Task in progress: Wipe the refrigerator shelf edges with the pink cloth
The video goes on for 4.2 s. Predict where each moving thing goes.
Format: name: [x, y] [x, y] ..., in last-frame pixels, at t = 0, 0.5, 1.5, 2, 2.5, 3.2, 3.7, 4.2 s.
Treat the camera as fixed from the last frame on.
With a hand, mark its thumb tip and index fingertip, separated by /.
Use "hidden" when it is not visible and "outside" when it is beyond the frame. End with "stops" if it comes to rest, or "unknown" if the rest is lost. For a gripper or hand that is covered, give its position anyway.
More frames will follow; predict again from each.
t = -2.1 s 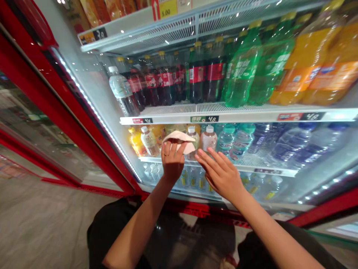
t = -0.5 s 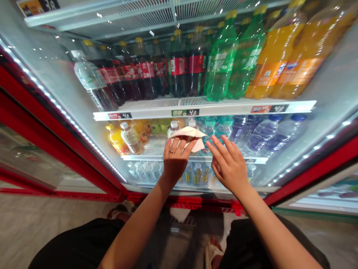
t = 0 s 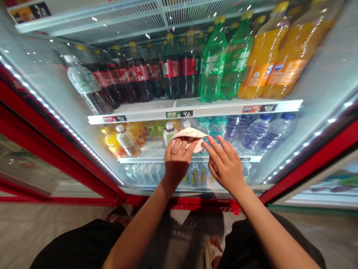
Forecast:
pale pink cloth: [190, 136] [195, 134] [192, 136] [191, 137] [199, 139] [201, 133] [205, 136] [206, 138]
left hand: [185, 149]/[197, 139] [192, 149]/[202, 138] [189, 150]/[200, 139] [190, 151]/[199, 140] [196, 153]/[206, 144] [199, 151]/[209, 140] [202, 154]/[209, 145] [200, 156]/[208, 145]
right hand: [211, 158]/[206, 144] [216, 159]/[212, 145] [221, 161]/[218, 146] [222, 161]/[218, 145] [221, 160]/[218, 145] [221, 160]/[218, 145] [218, 161]/[215, 147] [214, 158]/[212, 143]

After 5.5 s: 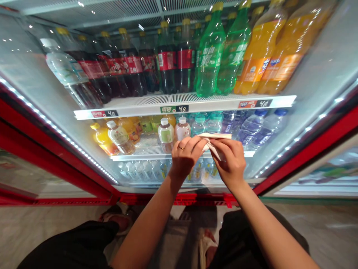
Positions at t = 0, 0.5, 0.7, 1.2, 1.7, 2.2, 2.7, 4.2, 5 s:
pale pink cloth: [213, 140] [225, 139] [239, 138] [252, 130] [243, 133] [237, 131] [244, 127] [238, 129] [246, 136]
left hand: [202, 146]/[206, 139] [198, 148]/[208, 139] [197, 150]/[208, 140] [195, 161]/[208, 151] [196, 164]/[210, 152] stops
right hand: [211, 149]/[209, 138] [225, 142]/[220, 136] [233, 141]/[228, 137] [238, 143]/[246, 134] [224, 150]/[225, 138] [224, 147]/[217, 135] [232, 145]/[225, 131] [227, 146]/[221, 137] [234, 147]/[232, 139]

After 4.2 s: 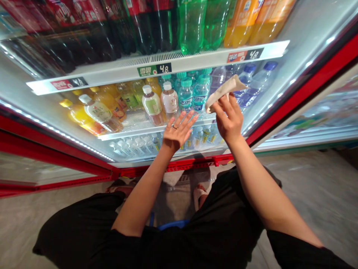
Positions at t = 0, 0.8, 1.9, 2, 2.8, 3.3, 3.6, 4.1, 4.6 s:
pale pink cloth: [225, 90] [233, 96] [247, 88] [252, 86] [245, 90] [245, 90] [246, 90] [241, 90] [237, 96]
right hand: [214, 110]/[208, 102] [221, 109]/[219, 102] [232, 103]/[232, 94] [233, 103]/[235, 93] [229, 106]/[230, 94] [229, 106]/[231, 94] [230, 106]/[233, 94] [225, 106]/[223, 95] [223, 106]/[227, 94]

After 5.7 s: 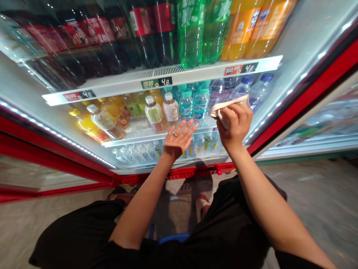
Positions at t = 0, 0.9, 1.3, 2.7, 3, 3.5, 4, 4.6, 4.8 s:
pale pink cloth: [229, 105] [238, 107] [245, 105] [260, 104] [261, 104] [262, 105] [261, 106] [263, 105] [256, 108]
left hand: [188, 141]/[194, 125] [188, 142]/[195, 125] [187, 143]/[196, 126] [203, 135]/[228, 120] stops
right hand: [219, 117]/[220, 109] [232, 115]/[236, 105] [237, 116]/[245, 103] [255, 114]/[262, 104] [254, 114]/[262, 103] [256, 113]/[263, 104] [255, 114]/[261, 106] [256, 114]/[263, 106] [251, 115]/[257, 108]

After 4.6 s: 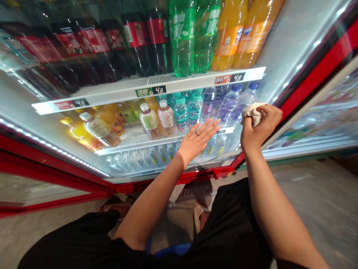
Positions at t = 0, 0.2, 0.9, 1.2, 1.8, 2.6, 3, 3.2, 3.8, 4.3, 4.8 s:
pale pink cloth: [252, 111] [246, 114] [243, 114] [242, 114] [238, 117] [235, 119] [227, 121] [221, 121] [221, 120] [218, 120] [217, 120]
left hand: [201, 141]/[220, 126] [200, 141]/[220, 126] [200, 142]/[220, 126] [201, 142]/[221, 126] [202, 140]/[220, 126] [202, 141]/[220, 127] [190, 145]/[203, 130] [181, 144]/[193, 129] [183, 144]/[194, 128] stops
right hand: [247, 120]/[252, 112] [242, 121]/[247, 114] [240, 121]/[245, 114] [239, 121]/[243, 115] [234, 123]/[237, 118] [233, 124]/[234, 119] [226, 125]/[227, 120] [218, 126]/[220, 119] [216, 126]/[215, 121] [213, 126]/[213, 122] [212, 126]/[213, 121]

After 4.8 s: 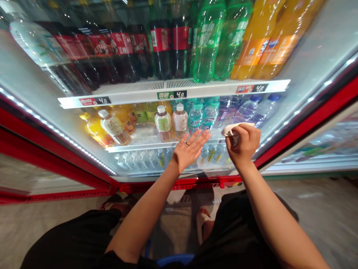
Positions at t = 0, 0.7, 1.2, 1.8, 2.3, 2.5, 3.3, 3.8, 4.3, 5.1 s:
pale pink cloth: [234, 129] [232, 130] [234, 129] [234, 129] [232, 126] [225, 128] [228, 127] [227, 127] [228, 127] [230, 126]
left hand: [197, 149]/[209, 135] [197, 149]/[209, 135] [200, 148]/[210, 135] [197, 150]/[209, 136] [182, 148]/[193, 136] stops
right hand: [228, 134]/[230, 129] [226, 134]/[229, 129] [228, 133]/[230, 128] [229, 134]/[231, 128] [226, 132]/[227, 126] [219, 132]/[218, 129] [224, 133]/[221, 129] [222, 133]/[220, 129] [223, 135]/[218, 131] [225, 133]/[222, 128]

